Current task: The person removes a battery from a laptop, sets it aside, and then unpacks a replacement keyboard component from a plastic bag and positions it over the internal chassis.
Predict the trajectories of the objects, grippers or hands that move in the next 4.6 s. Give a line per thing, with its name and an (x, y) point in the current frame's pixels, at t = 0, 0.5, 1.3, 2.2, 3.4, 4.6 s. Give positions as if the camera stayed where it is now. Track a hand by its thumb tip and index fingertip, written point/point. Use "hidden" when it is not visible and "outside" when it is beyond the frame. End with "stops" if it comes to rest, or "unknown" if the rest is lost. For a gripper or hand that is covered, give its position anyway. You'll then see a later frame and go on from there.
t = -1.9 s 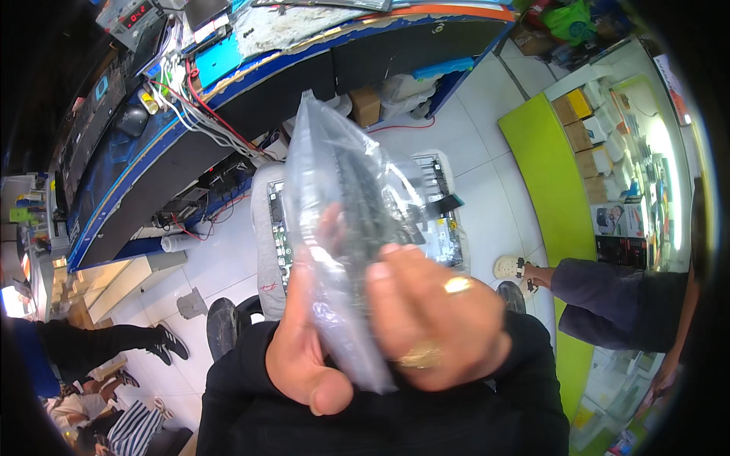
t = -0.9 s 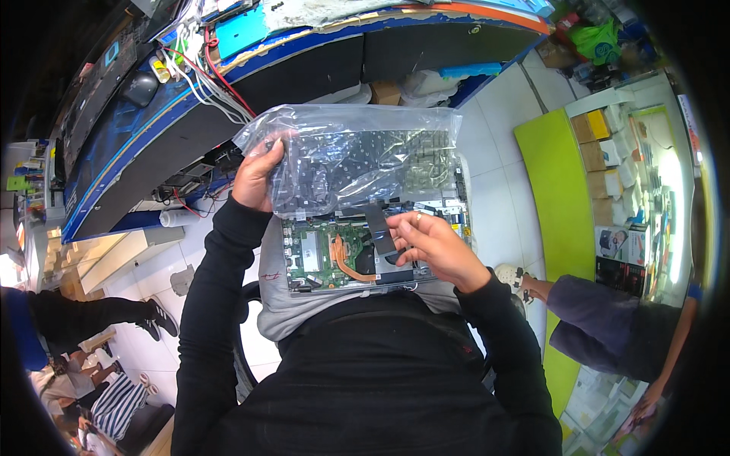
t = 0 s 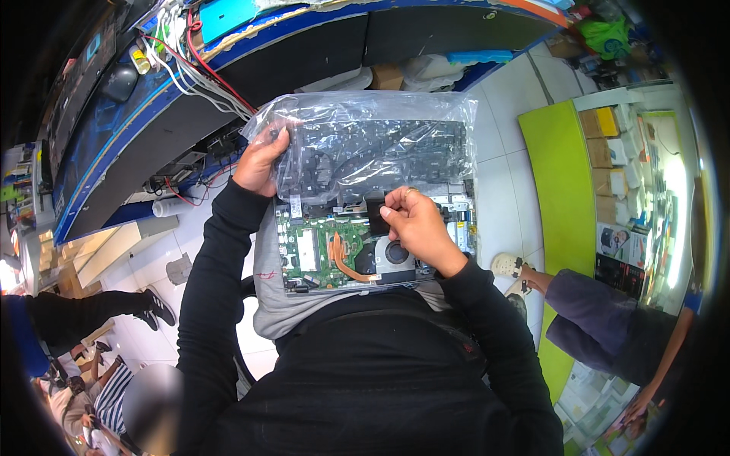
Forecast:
black keyboard in clear plastic bag: (372, 152) (373, 142) (376, 139) (376, 138) (371, 247) (373, 275)
left hand: (284, 129)/(301, 121) (286, 122)/(298, 114) (284, 121)/(295, 113) (284, 118)/(296, 109) (273, 219)/(287, 204) (302, 283)/(272, 255)
right hand: (383, 212)/(384, 208) (380, 202)/(383, 194) (376, 200)/(379, 193) (374, 200)/(379, 192) (464, 234)/(468, 218) (453, 280)/(470, 260)

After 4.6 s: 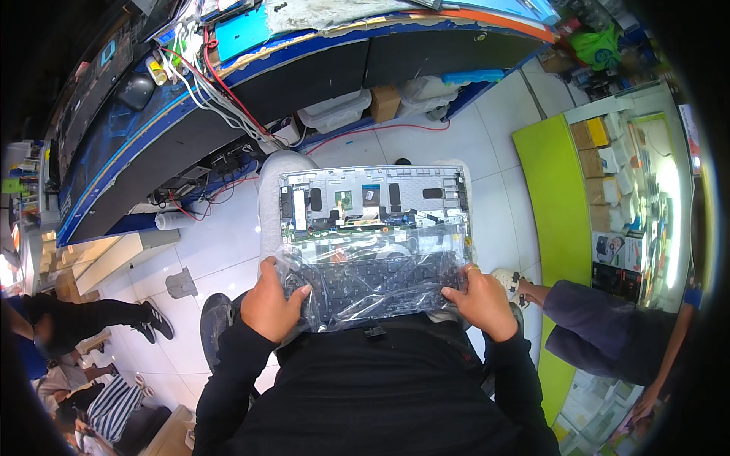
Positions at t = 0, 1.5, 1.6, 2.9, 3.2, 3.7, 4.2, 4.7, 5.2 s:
black laptop battery: hidden (356, 107) (363, 132) (374, 200) stops
left hand: (305, 292)/(276, 265) (347, 265)/(342, 259) (347, 266)/(342, 259) (348, 265)/(343, 258) (344, 264)/(342, 257) (335, 247)/(332, 233) (334, 249)/(337, 239) (331, 255)/(330, 252) (332, 255)/(330, 251)
right hand: (451, 290)/(466, 271) (401, 74)/(413, 73) (396, 100)/(409, 103) (385, 184)/(391, 176) (379, 220)/(377, 181) (387, 224)/(373, 171) (397, 218)/(372, 175) (406, 213)/(379, 173) (403, 214)/(380, 176)

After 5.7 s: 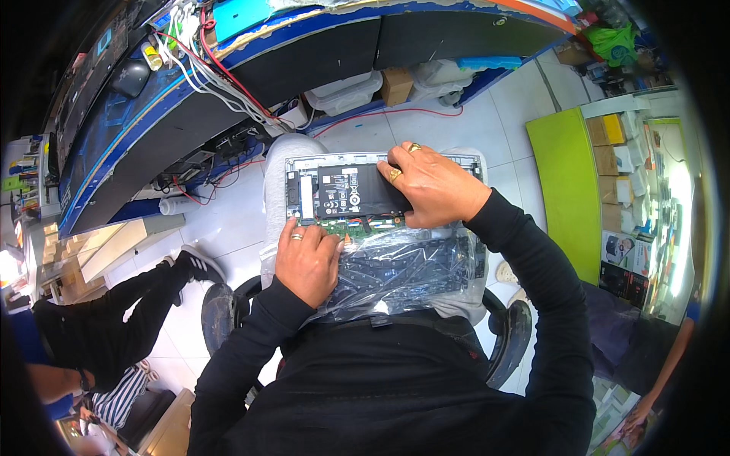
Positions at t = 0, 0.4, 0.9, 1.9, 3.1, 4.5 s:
black keyboard in clear plastic bag: (382, 271) (382, 272) (382, 272) (380, 285) (402, 174) (390, 143)
left hand: (337, 246)/(336, 242) (337, 247)/(336, 243) (336, 247)/(337, 242) (344, 273)/(338, 248) (367, 165)/(351, 148) (353, 130)/(341, 120)
right hand: (412, 204)/(391, 165) (412, 203)/(392, 165) (409, 205)/(389, 165) (399, 255)/(405, 246) (402, 245)/(397, 235) (390, 211)/(397, 200)

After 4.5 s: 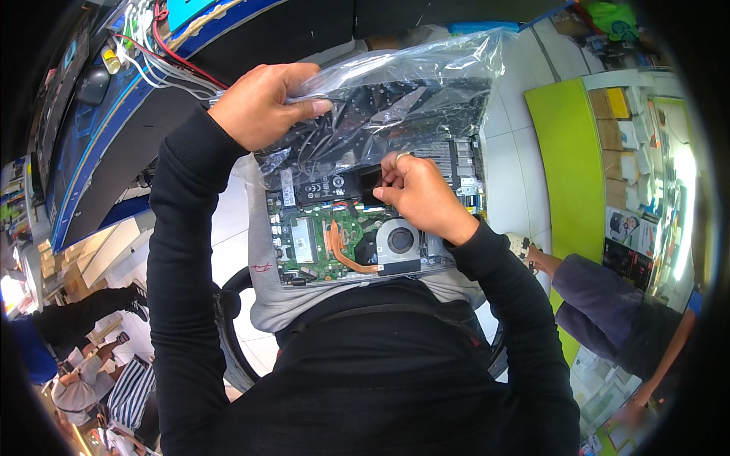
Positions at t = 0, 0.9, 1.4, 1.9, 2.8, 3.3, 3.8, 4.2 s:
right hand: (379, 192)/(387, 180) (386, 195)/(394, 185) (375, 207)/(379, 208) (378, 209)/(377, 206) (399, 209)/(405, 211) (393, 203)/(400, 197) (382, 193)/(388, 190) (383, 193)/(388, 191)

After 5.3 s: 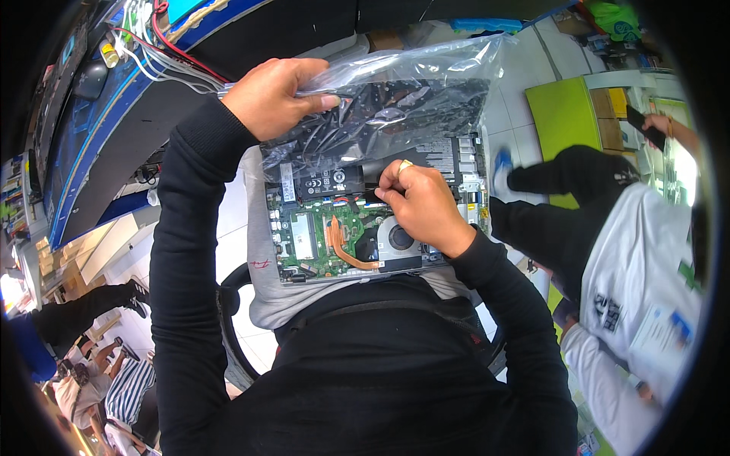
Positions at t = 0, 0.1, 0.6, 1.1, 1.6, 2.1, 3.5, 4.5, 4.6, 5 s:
black keyboard in clear plastic bag: (374, 116) (376, 118) (376, 120) (378, 126) (373, 126) (371, 130) stops
left hand: (337, 101)/(319, 92) (338, 101)/(320, 92) (339, 106)/(323, 98) (337, 114)/(322, 101) (346, 127)/(344, 86) (362, 176)/(362, 103) (365, 185)/(362, 110) (349, 173)/(351, 123) (347, 172)/(347, 136) (354, 187)/(353, 148)
right hand: (383, 190)/(389, 187) (383, 190)/(390, 188) (390, 194)/(388, 194) (392, 200)/(387, 200) (385, 197)/(386, 194) (390, 217)/(382, 198) (387, 181)/(388, 182) (383, 188)/(385, 180) (383, 189)/(386, 181) unknown

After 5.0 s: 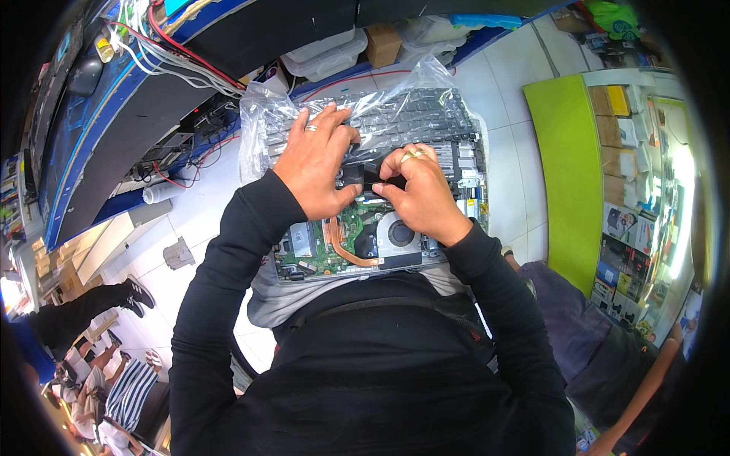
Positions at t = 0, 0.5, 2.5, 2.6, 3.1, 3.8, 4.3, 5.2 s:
left hand: (353, 182)/(352, 143) (360, 176)/(377, 157) unknown

